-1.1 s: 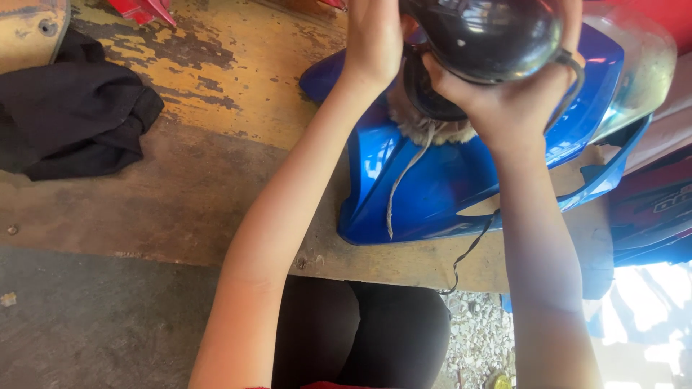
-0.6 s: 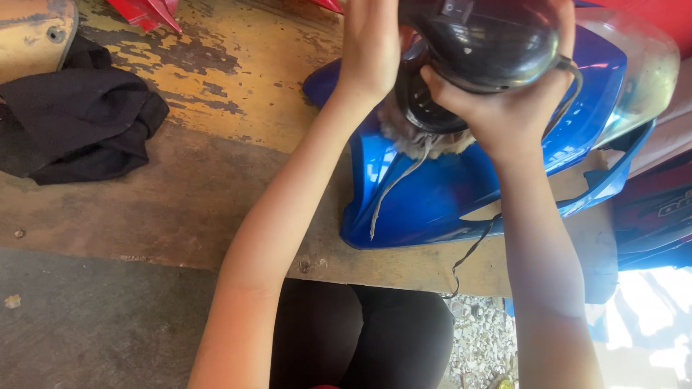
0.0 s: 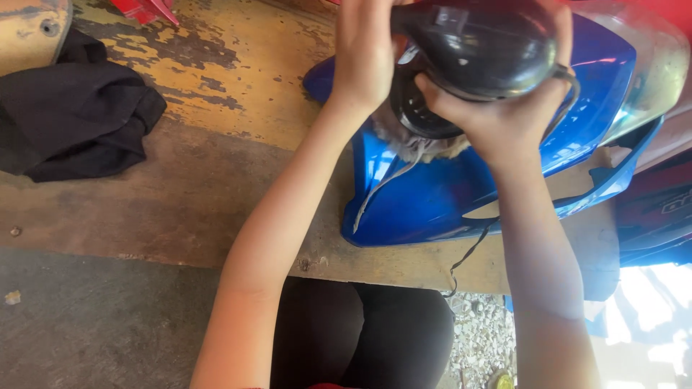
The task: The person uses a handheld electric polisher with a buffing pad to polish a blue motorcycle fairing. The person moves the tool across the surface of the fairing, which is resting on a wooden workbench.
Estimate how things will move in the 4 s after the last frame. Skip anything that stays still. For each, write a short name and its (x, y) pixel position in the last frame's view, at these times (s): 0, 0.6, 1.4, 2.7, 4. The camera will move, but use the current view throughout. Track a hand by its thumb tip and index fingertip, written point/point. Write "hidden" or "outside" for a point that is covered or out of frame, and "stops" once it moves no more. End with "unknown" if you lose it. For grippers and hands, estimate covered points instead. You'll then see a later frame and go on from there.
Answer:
black electric polisher with buffing pad: (471, 61) (476, 66) (409, 39) (360, 85) (487, 128)
left hand: outside outside/(400, 8) outside/(328, 0) (258, 55)/(281, 56) (398, 53)/(402, 91)
right hand: (425, 92)/(520, 8) (427, 95)/(521, 16) (370, 56)/outside (346, 124)/(391, 39) (455, 155)/(562, 94)

